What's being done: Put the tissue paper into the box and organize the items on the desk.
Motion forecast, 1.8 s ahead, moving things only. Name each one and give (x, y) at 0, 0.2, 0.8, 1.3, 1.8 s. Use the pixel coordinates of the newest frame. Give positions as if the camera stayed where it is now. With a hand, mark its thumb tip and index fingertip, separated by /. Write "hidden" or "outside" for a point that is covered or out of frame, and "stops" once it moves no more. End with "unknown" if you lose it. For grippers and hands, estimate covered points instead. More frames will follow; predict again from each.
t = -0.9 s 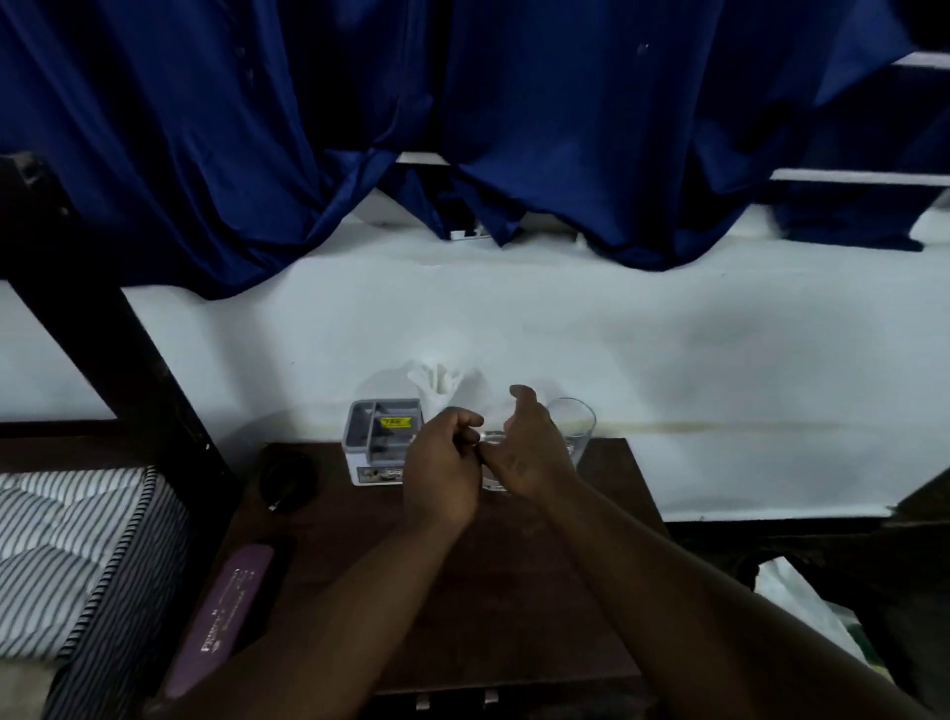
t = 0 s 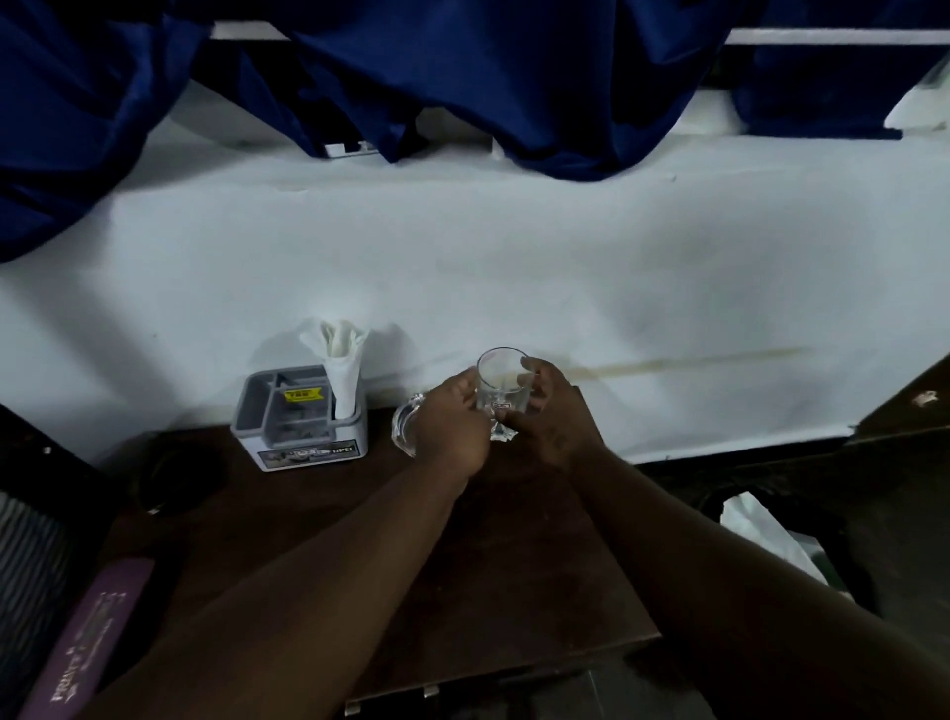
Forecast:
clear drinking glass: (503, 389) (508, 381) (434, 362) (428, 392) (425, 398)
left hand: (481, 421)/(490, 373) (473, 419)/(504, 360) (396, 406)/(417, 343) (401, 429)/(408, 376) (395, 442)/(399, 389)
right hand: (494, 423)/(522, 368) (501, 414)/(525, 364) (428, 400)/(455, 343) (419, 427)/(443, 370) (428, 439)/(449, 364)

